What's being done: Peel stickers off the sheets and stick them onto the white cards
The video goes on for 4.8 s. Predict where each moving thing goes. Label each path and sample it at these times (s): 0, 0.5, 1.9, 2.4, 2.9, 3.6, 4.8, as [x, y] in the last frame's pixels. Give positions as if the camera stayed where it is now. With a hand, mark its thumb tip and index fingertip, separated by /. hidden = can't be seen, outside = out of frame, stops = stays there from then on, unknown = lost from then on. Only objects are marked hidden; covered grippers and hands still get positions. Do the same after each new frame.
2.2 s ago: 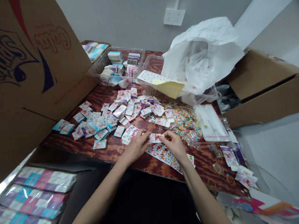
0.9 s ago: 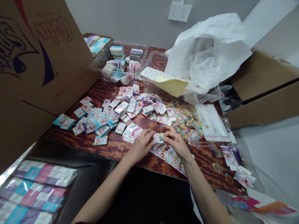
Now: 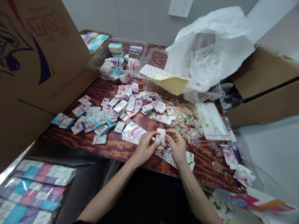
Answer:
small white and purple card box: [160, 138] [159, 141] [99, 116] hidden hidden hidden hidden
colorful nail sticker strip: [160, 150] [160, 150] [153, 143] [155, 134] [162, 152] [163, 145] [167, 141]
left hand: [160, 142]/[161, 135] [159, 142]/[156, 130] [102, 120]/[89, 112] [145, 137]/[146, 128] [157, 145]/[164, 151] [163, 145]/[165, 148] [167, 148]/[168, 150]
right hand: [166, 135]/[165, 134] [163, 137]/[161, 135] [160, 145]/[163, 144] [163, 138]/[162, 142] [168, 143]/[165, 146] [165, 142]/[164, 143] [165, 141]/[167, 139]

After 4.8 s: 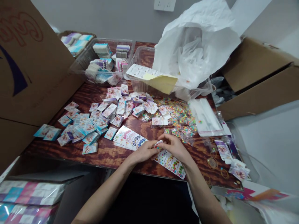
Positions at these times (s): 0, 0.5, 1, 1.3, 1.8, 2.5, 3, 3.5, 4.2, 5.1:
small white and purple card box: [159, 121] [161, 123] [155, 140] [150, 141] [151, 143] [149, 138] [149, 143] [151, 147] [101, 128] hidden
colorful nail sticker strip: [159, 144] [170, 130] [159, 138] [154, 141] hidden hidden hidden hidden hidden hidden
small clear packet of colorful beads: [162, 142] [174, 131] [162, 137] hidden hidden hidden hidden hidden hidden hidden
left hand: [160, 151]/[161, 154] [156, 126]/[160, 120] [153, 144]/[155, 136] [147, 145]/[150, 137] [147, 149]/[150, 140] [148, 142]/[144, 134] [148, 147]/[149, 140] [151, 150]/[149, 139] [102, 133]/[96, 125] [148, 151]/[155, 141]
right hand: [157, 144]/[159, 141] [174, 129]/[177, 130] [159, 134]/[162, 136] [154, 140]/[155, 141] [155, 141]/[155, 144] [153, 135]/[156, 132] [152, 141]/[152, 135] [152, 141]/[155, 143] [156, 148]/[158, 148] [153, 149]/[148, 146]

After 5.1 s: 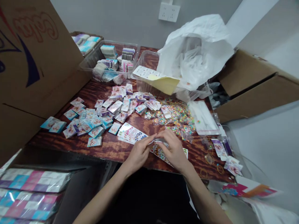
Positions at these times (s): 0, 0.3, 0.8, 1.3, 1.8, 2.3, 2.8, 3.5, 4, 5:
small white and purple card box: [166, 111] [166, 111] [166, 111] [166, 111] [166, 111] [168, 113] [160, 132] [158, 137] [154, 135] [153, 139]
colorful nail sticker strip: [156, 141] [157, 157] [155, 144] [152, 135] [166, 133] [175, 127] [165, 131] [161, 137] hidden hidden
small clear packet of colorful beads: hidden hidden hidden [170, 128] [167, 133] [179, 128] [167, 130] hidden hidden hidden
left hand: [152, 143]/[159, 135] [150, 142]/[159, 146] [152, 140]/[155, 139] [153, 136]/[152, 142] [164, 135]/[163, 139] [162, 111]/[168, 108] [157, 136]/[162, 127] [154, 141]/[156, 133] [155, 137]/[151, 133] [153, 143]/[151, 131]
right hand: [158, 141]/[154, 138] [163, 143]/[160, 147] [155, 144]/[157, 144] [170, 128]/[169, 129] [165, 135]/[167, 133] [178, 128]/[180, 130] [165, 131]/[168, 133] [161, 136]/[163, 137] [156, 129]/[154, 132] [155, 135]/[156, 135]

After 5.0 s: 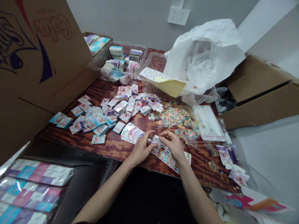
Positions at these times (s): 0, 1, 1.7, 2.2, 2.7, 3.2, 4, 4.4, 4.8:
small white and purple card box: [156, 141] [112, 123] hidden hidden hidden hidden hidden hidden hidden
small white and purple card box: hidden [143, 108] [145, 109] [157, 123] [157, 128] stops
colorful nail sticker strip: [158, 151] [158, 151] [158, 151] [155, 147] [155, 144] [155, 144] [158, 147] [161, 155] [158, 143]
left hand: [156, 145]/[155, 132] [110, 126]/[110, 119] [116, 123]/[110, 115] [140, 133]/[143, 134] [151, 147]/[153, 135] [152, 147]/[153, 134] [152, 150]/[157, 149] [161, 145]/[162, 148] [157, 142]/[161, 143]
right hand: [159, 137]/[160, 137] [136, 117]/[133, 121] [144, 121]/[142, 117] [160, 125]/[162, 120] [158, 145]/[160, 141] [156, 142]/[158, 141] [166, 143]/[158, 140] [158, 142]/[158, 140] [160, 142]/[160, 143]

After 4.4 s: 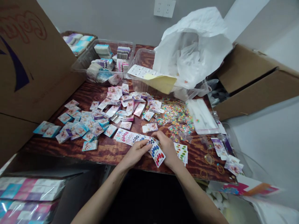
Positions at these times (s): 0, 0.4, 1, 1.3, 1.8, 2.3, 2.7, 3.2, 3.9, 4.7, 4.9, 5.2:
small white and purple card box: [149, 128] [149, 128] [149, 128] [149, 128] [148, 130] [147, 132] [146, 132] [147, 134] [148, 137] [149, 131] [150, 138] [149, 138]
colorful nail sticker strip: [157, 154] [153, 142] [145, 135] [150, 137] [162, 133] [158, 132] [156, 132] [154, 134] hidden hidden hidden hidden
small clear packet of colorful beads: hidden hidden [166, 126] [155, 133] [166, 133] [162, 131] [160, 131] hidden hidden hidden hidden hidden
left hand: [154, 145]/[156, 148] [151, 143]/[155, 142] [147, 136]/[146, 140] [152, 137]/[153, 141] [153, 129]/[160, 122] [146, 127]/[144, 129] [142, 128]/[143, 131] [142, 129]/[143, 135] [147, 133]/[144, 140] [149, 136]/[147, 125] [151, 139]/[151, 132] [149, 138]/[145, 131]
right hand: [152, 142]/[151, 140] [153, 142]/[154, 143] [164, 126]/[166, 129] [154, 136]/[155, 132] [165, 134]/[169, 135] [161, 132]/[165, 135] [158, 133]/[163, 135] [154, 134]/[159, 136] [153, 134]/[154, 138] [153, 131]/[153, 129] [154, 132]/[154, 130] [154, 132]/[152, 133]

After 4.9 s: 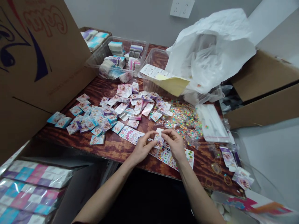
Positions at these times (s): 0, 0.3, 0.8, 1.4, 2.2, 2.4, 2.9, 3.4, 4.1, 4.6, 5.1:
small white and purple card box: [158, 139] [157, 139] [158, 137] [157, 141] [133, 123] [101, 114] hidden hidden hidden hidden hidden
colorful nail sticker strip: [156, 151] [156, 151] [156, 151] [156, 151] [156, 151] [150, 146] [144, 130] [162, 147] [161, 140] [161, 137] [157, 132]
small clear packet of colorful beads: hidden hidden hidden hidden hidden hidden hidden hidden hidden [171, 124] [179, 129]
left hand: [158, 141]/[159, 134] [157, 139]/[153, 132] [157, 139]/[157, 132] [156, 141]/[156, 133] [132, 126]/[132, 119] [101, 117]/[96, 108] [153, 141]/[154, 131] [155, 141]/[159, 148] [155, 138]/[156, 141] [158, 137]/[157, 141] [155, 133]/[155, 137]
right hand: [162, 134]/[163, 132] [162, 134]/[160, 135] [162, 135]/[163, 135] [160, 135]/[161, 136] [158, 141]/[157, 141] [154, 148]/[156, 145] [156, 137]/[156, 141] [168, 139]/[161, 141] [160, 140]/[162, 139] [172, 127]/[169, 125] [179, 127]/[177, 126]

